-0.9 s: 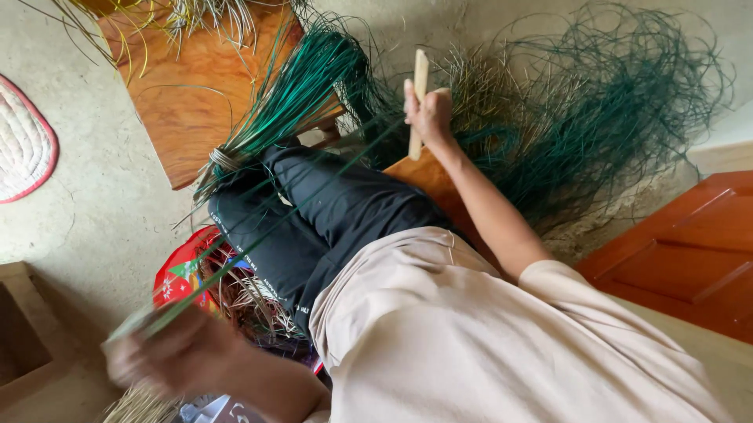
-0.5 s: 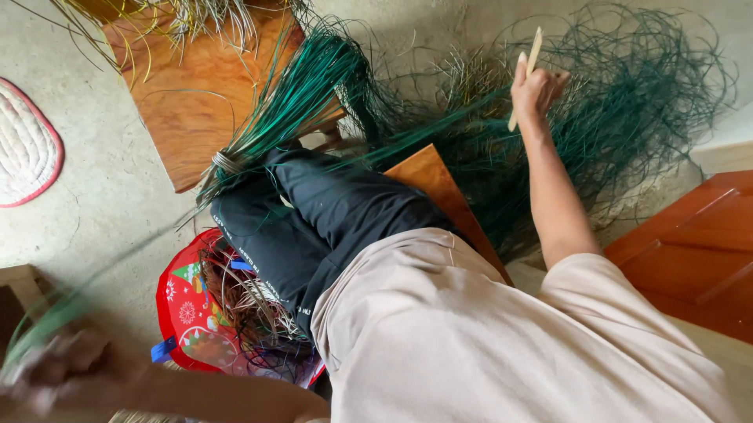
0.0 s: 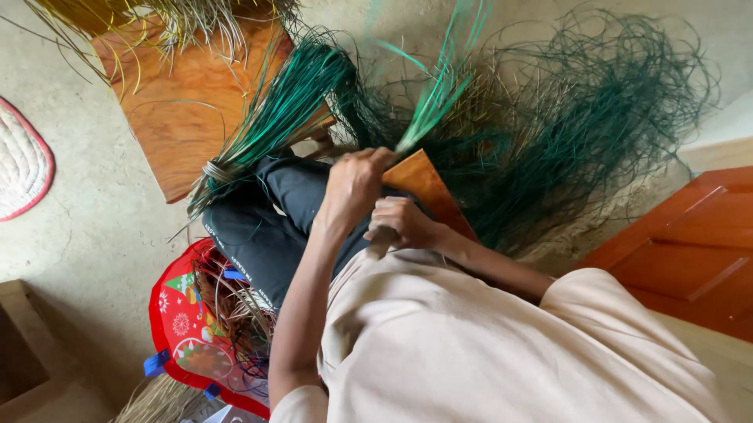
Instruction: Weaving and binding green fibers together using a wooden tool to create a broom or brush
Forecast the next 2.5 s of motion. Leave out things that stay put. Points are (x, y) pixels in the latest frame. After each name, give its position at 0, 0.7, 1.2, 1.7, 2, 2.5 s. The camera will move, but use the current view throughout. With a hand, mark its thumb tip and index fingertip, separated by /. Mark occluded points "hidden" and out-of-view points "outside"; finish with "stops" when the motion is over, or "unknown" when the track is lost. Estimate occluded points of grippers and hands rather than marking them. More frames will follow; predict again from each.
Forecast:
flat wooden stick: (382, 239) (398, 157) (346, 142) (409, 85) (476, 54) (359, 201)
small bunch of green fibers: (433, 106) (373, 143) (355, 157) (298, 220) (161, 224) (307, 173)
left hand: (383, 168)/(393, 173) (359, 194)/(345, 209) (350, 201)/(347, 225) (179, 353)/(185, 368) (124, 316)/(121, 305) (289, 216)/(305, 244)
right hand: (373, 239)/(375, 228) (371, 163)/(357, 159) (325, 160)/(335, 177) (397, 80)/(396, 104) (466, 34)/(470, 60) (327, 210)/(292, 194)

